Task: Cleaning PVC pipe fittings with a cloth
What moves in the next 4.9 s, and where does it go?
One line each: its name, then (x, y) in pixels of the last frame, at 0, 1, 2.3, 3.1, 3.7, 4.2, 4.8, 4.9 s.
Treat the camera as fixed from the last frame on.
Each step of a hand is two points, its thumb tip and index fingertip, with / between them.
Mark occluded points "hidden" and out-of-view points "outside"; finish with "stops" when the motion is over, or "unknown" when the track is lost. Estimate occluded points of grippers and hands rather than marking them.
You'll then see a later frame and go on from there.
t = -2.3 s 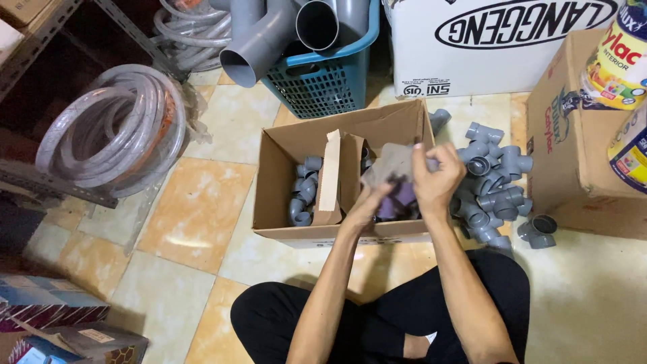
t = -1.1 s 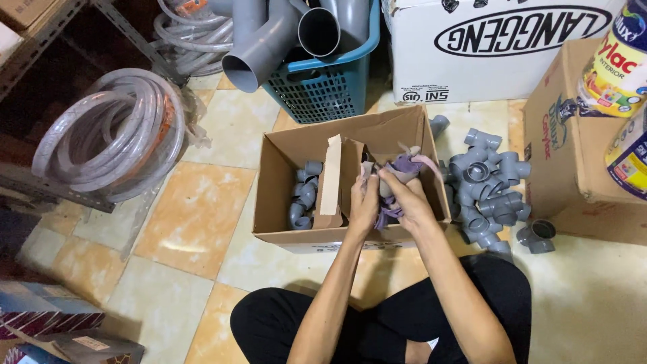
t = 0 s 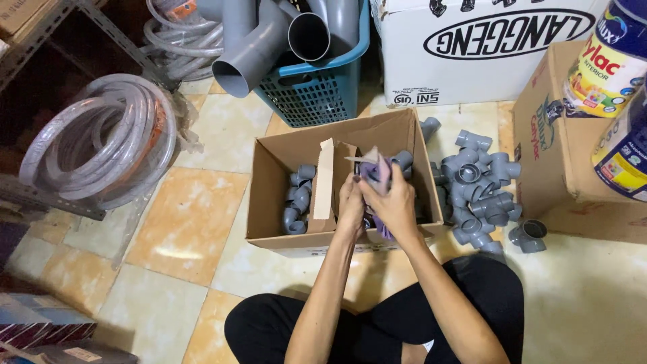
purple and pink cloth: (376, 182) (383, 190) (362, 182) (374, 189) (363, 182) (364, 187) stops
small gray PVC fitting: (368, 172) (380, 184) (379, 173) (373, 173) (370, 173) hidden hidden hidden
left hand: (361, 175)/(371, 178) (367, 172)/(375, 181) (367, 176)/(368, 182) (373, 177)/(371, 178) (353, 171)/(363, 175) (357, 168)/(362, 170) (361, 163)/(356, 167) (360, 167)/(354, 170)
right hand: (359, 184)/(382, 160) (399, 165)/(396, 168) (371, 179)/(376, 161) (380, 176)/(376, 172) (363, 188)/(369, 159) (369, 181)/(371, 168) (377, 178)/(370, 177) (376, 178)/(370, 177)

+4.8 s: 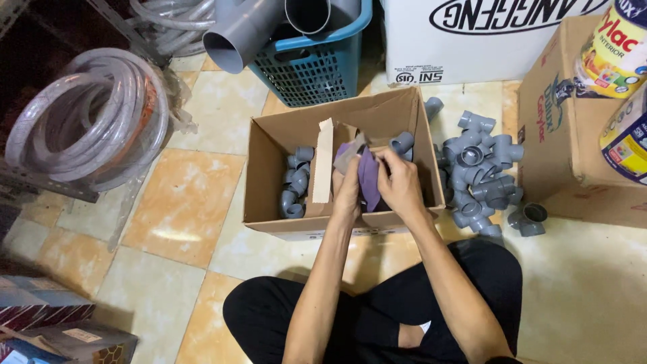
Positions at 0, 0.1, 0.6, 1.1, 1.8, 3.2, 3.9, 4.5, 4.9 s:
purple and pink cloth: (364, 174) (363, 171) (368, 171) (379, 186) (396, 167) (481, 235) (394, 182) (411, 194) (395, 183)
small gray PVC fitting: hidden hidden (370, 146) (366, 157) (377, 150) (496, 180) hidden hidden hidden
gray PVC tee fitting: hidden hidden hidden hidden hidden hidden hidden (371, 157) (362, 147)
left hand: (362, 145)/(355, 150) (361, 150)/(353, 152) (355, 153)/(362, 155) (351, 153)/(356, 144) (383, 155)/(384, 157) (498, 191)/(481, 176) (374, 139)/(375, 139) (362, 154)/(357, 160) (346, 130)/(365, 133)
right hand: (378, 161)/(372, 160) (378, 161)/(371, 160) (368, 164)/(373, 138) (364, 168)/(374, 144) (380, 171)/(391, 142) (490, 186)/(499, 166) (379, 140)/(376, 134) (398, 177)/(403, 171) (393, 149)/(378, 141)

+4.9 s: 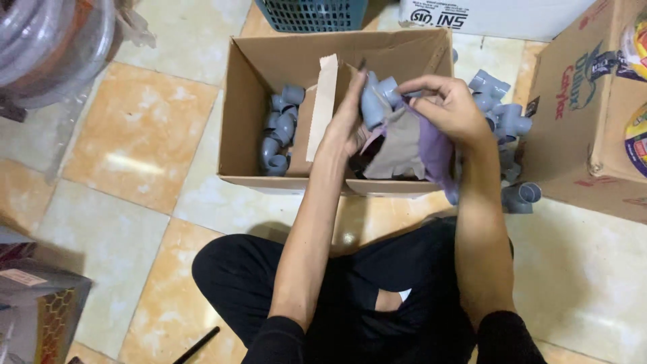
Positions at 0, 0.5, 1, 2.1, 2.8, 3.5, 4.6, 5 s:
purple and pink cloth: (412, 147) (388, 112) (398, 127) (389, 117) (392, 119) (376, 122) (383, 120) (407, 115)
gray PVC tee fitting: (378, 99) (377, 83) (405, 85) hidden hidden (385, 82) (367, 95) (361, 99)
left hand: (361, 75)/(382, 82) (347, 62)/(370, 88) (393, 89)/(390, 96) (337, 97)/(367, 109) (372, 110)/(365, 104) (366, 110)/(361, 116) (380, 120)/(386, 116) (334, 98)/(375, 104)
right hand: (417, 106)/(401, 93) (423, 81)/(416, 69) (395, 106)/(416, 85) (399, 90)/(411, 105) (423, 82)/(433, 61) (374, 110)/(411, 63) (415, 87)/(410, 78) (447, 84)/(445, 65)

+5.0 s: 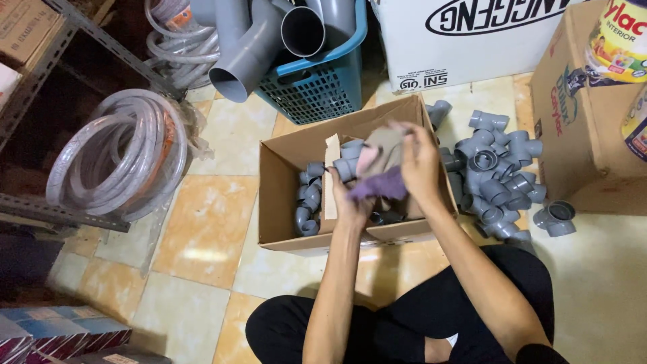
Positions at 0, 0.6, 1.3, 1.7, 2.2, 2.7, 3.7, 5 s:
purple and pink cloth: (382, 167) (377, 172) (379, 178) (359, 223) (399, 170) (361, 156) (375, 174) (363, 170)
gray PVC tee fitting: (350, 160) (365, 165) (377, 163) (340, 161) (355, 163) (343, 166) (359, 180) (356, 174)
left hand: (326, 164)/(364, 161) (369, 164)/(388, 163) (372, 174)/(373, 147) (311, 172)/(332, 159) (318, 171)/(361, 162) (326, 163)/(363, 164) (343, 160)/(361, 170) (331, 159)/(360, 161)
right hand: (407, 136)/(401, 122) (371, 152)/(389, 122) (390, 149)/(397, 128) (352, 203)/(340, 158) (407, 137)/(448, 121) (367, 164)/(366, 145) (388, 184)/(370, 154) (364, 162)/(357, 151)

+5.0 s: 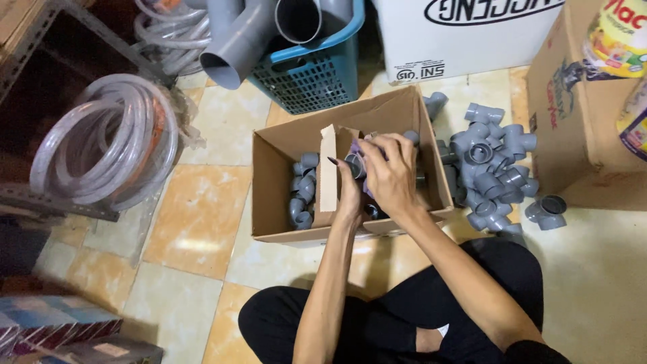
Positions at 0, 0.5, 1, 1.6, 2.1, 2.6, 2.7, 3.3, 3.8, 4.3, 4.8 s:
purple and pink cloth: (364, 162) (355, 170) (393, 153) (393, 151) (360, 161) (410, 147) (400, 147) (354, 164) (402, 164) (388, 161) (378, 151)
gray PVC tee fitting: (356, 166) (335, 162) (364, 145) (366, 154) (375, 157) (387, 162) (380, 170) (360, 187) (354, 176) (366, 171) (355, 184)
left hand: (331, 151)/(360, 153) (316, 160)/(345, 154) (355, 159)/(344, 149) (339, 152)/(368, 169) (362, 155)/(360, 156) (364, 162)/(363, 164) (361, 160)/(361, 154) (348, 162)/(359, 159) (346, 162)/(371, 165) (330, 160)/(349, 144) (321, 152)/(352, 148)
right hand: (364, 154)/(358, 143) (361, 161)/(367, 138) (379, 144)/(391, 135) (386, 146)/(390, 143) (365, 157)/(375, 116) (402, 119)/(396, 131) (391, 131)/(389, 131) (355, 174)/(358, 142) (383, 146)/(386, 141) (368, 157)/(374, 156) (367, 159)/(368, 161)

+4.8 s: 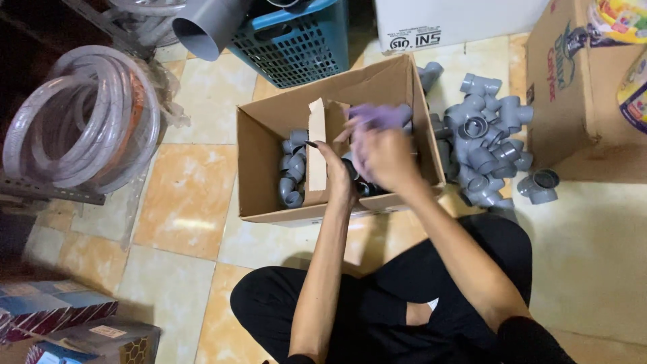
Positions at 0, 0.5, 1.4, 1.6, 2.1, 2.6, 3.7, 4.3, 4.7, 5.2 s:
purple and pink cloth: (376, 126) (407, 129) (417, 139) (453, 141) (513, 171) (508, 183) (361, 102) (406, 155) (368, 141) (392, 124)
gray PVC tee fitting: (351, 162) (364, 162) (382, 118) (422, 111) (497, 128) (480, 152) (487, 148) stops
gray PVC pipe fitting: hidden hidden hidden hidden hidden hidden hidden hidden (351, 114) (366, 135)
left hand: (315, 128)/(348, 124) (306, 148)/(357, 127) (376, 136)/(349, 108) (419, 128)/(391, 94) (496, 149)/(478, 114) (478, 165)/(457, 147) (357, 109)/(348, 107) (349, 117)/(348, 118) (329, 104)/(345, 109) (347, 125)/(371, 133)
right hand: (364, 136)/(365, 138) (408, 101)/(397, 116) (410, 115)/(404, 110) (468, 117)/(454, 117) (518, 147)/(514, 152) (507, 161)/(503, 162) (364, 95)/(363, 87) (397, 136)/(399, 130) (358, 125)/(359, 121) (405, 101)/(420, 77)

